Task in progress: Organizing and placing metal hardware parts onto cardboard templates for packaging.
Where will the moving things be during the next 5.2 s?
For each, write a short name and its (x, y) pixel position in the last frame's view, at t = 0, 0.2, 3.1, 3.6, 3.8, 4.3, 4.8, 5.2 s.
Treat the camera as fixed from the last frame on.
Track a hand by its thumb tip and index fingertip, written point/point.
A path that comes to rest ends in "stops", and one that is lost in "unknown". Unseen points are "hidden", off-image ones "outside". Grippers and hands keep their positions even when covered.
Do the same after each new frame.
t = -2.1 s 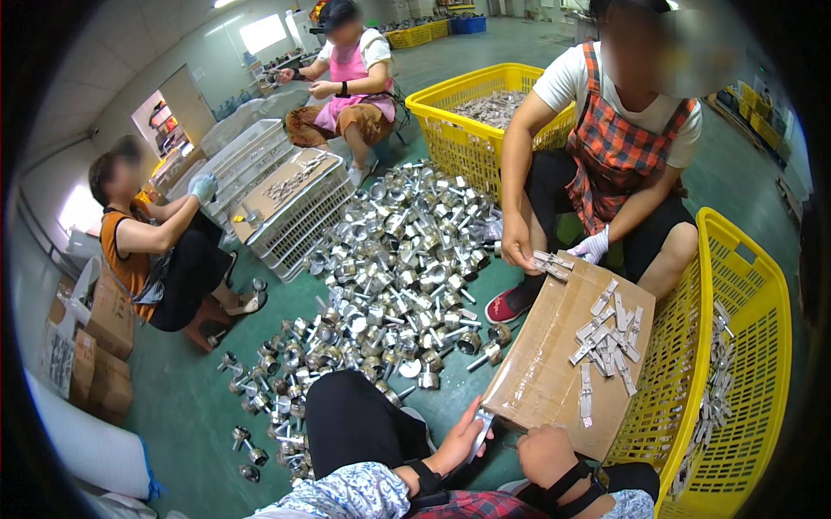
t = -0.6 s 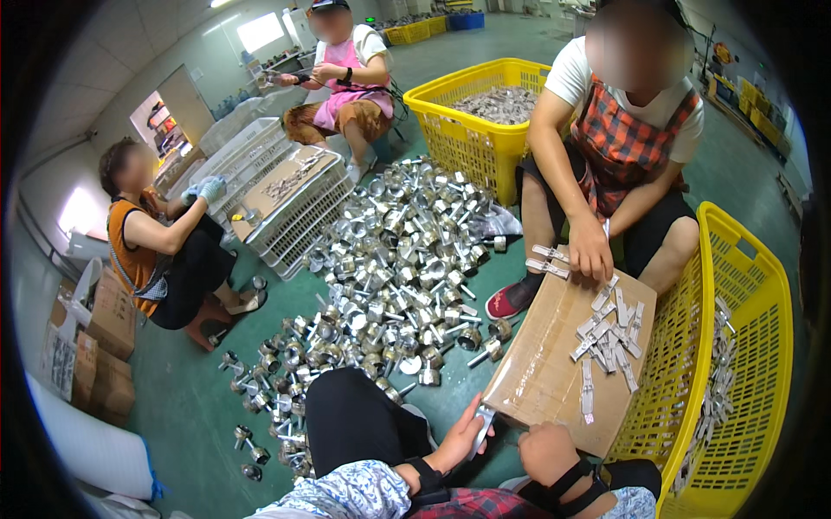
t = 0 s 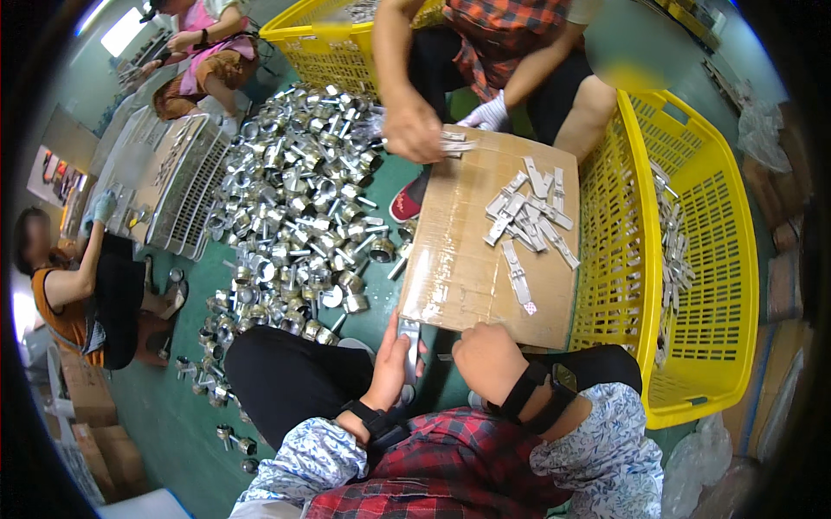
flat silver metal hardware piece: (409, 350) (417, 350) (405, 365) (348, 354) (397, 355) (387, 361) (392, 365) (393, 362)
right hand: (466, 357)/(471, 357) (465, 358)/(470, 358) (406, 361)/(403, 337) (390, 332)/(393, 326) (392, 332)/(391, 322) (383, 328)/(390, 323) (391, 336)/(391, 332) (395, 335)/(393, 329)

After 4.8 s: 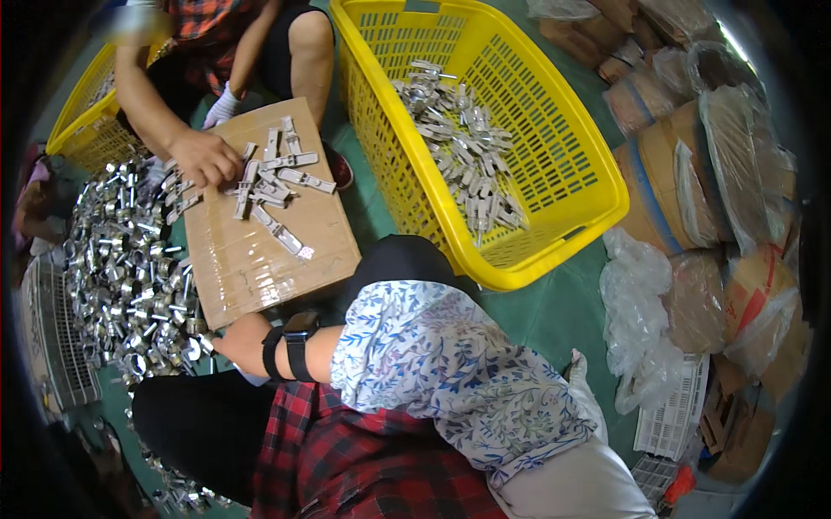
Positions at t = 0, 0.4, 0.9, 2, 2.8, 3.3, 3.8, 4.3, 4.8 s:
flat silver metal hardware piece: (249, 372) (247, 370) (253, 366) (259, 367) (261, 358) (254, 357) (261, 360) (257, 353) (260, 347)
left hand: (262, 340)/(268, 321) (255, 335)/(258, 314) (199, 345)/(196, 310) unknown
right hand: (230, 348)/(231, 345) (231, 345)/(228, 341) (253, 362)/(234, 342) (259, 357)/(236, 336) (264, 362)/(242, 338) (263, 365)/(237, 338) (266, 367)/(251, 343) (261, 356)/(250, 334) (273, 316)/(273, 298)

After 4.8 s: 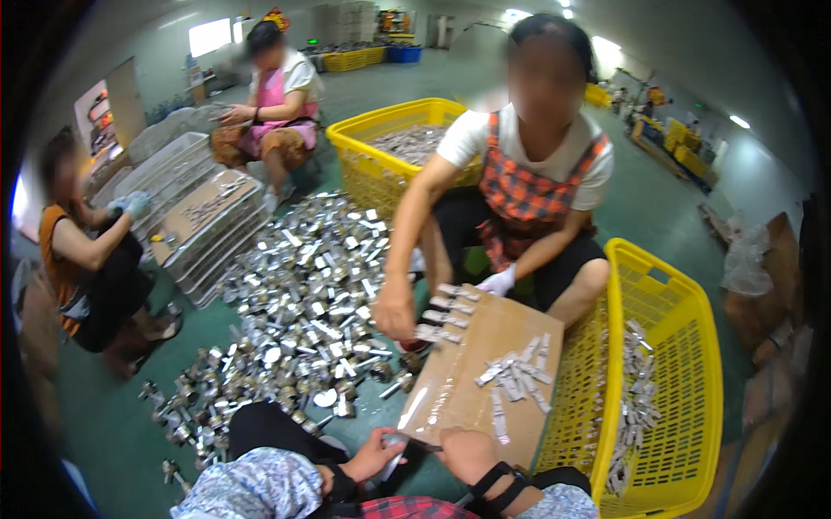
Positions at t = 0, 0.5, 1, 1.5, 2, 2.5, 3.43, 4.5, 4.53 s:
flat silver metal hardware piece: (392, 454) (407, 446) (407, 449) (393, 453) (393, 448) (392, 454) (394, 453) (397, 449) (398, 447)
right hand: (438, 453)/(449, 443) (452, 450)/(456, 445) (455, 448)/(458, 446) (446, 446)/(446, 445) stops

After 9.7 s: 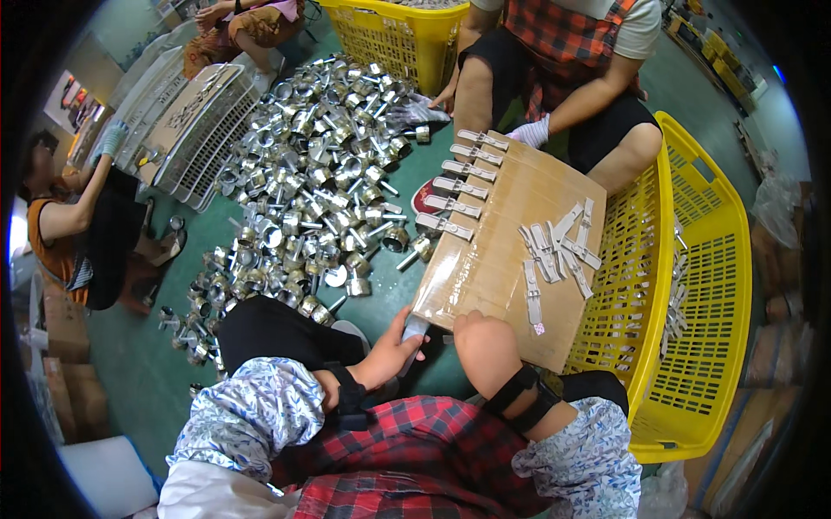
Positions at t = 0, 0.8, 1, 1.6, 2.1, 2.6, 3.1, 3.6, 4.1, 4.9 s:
flat silver metal hardware piece: (412, 339) (415, 336) (407, 335) (426, 329) (426, 328) (412, 330) (405, 335) stops

